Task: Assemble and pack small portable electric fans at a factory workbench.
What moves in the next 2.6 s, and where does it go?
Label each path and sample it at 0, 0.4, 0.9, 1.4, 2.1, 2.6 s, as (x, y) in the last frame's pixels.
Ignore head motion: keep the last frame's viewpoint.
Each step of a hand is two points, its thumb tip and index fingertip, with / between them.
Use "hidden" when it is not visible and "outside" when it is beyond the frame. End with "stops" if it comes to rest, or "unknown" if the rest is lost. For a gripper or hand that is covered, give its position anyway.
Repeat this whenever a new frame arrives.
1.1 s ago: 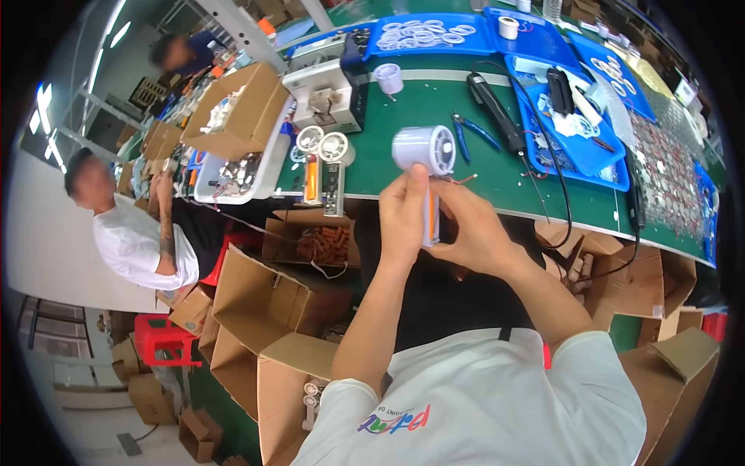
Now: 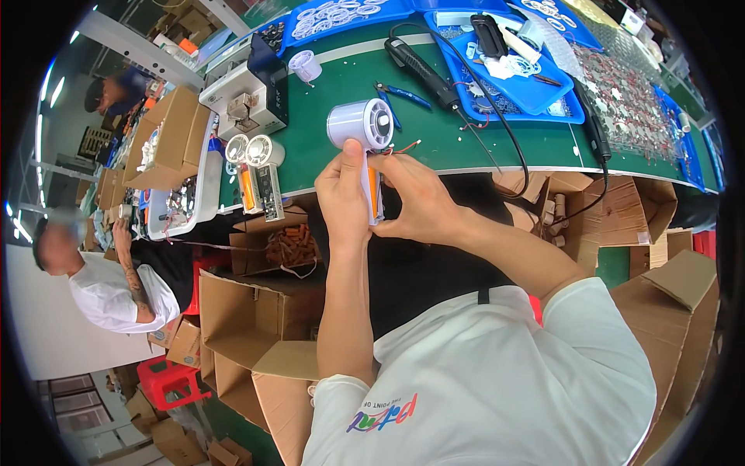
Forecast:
left hand: (346, 142)/(375, 156) (339, 139)/(371, 157) (338, 141)/(370, 156) (341, 143)/(366, 165) (320, 130)/(359, 147) (280, 149)/(327, 146)
right hand: (373, 220)/(365, 165) (371, 218)/(365, 165) (371, 219)/(365, 167) (371, 215)/(365, 167) (374, 200)/(376, 154) (401, 154)/(425, 118)

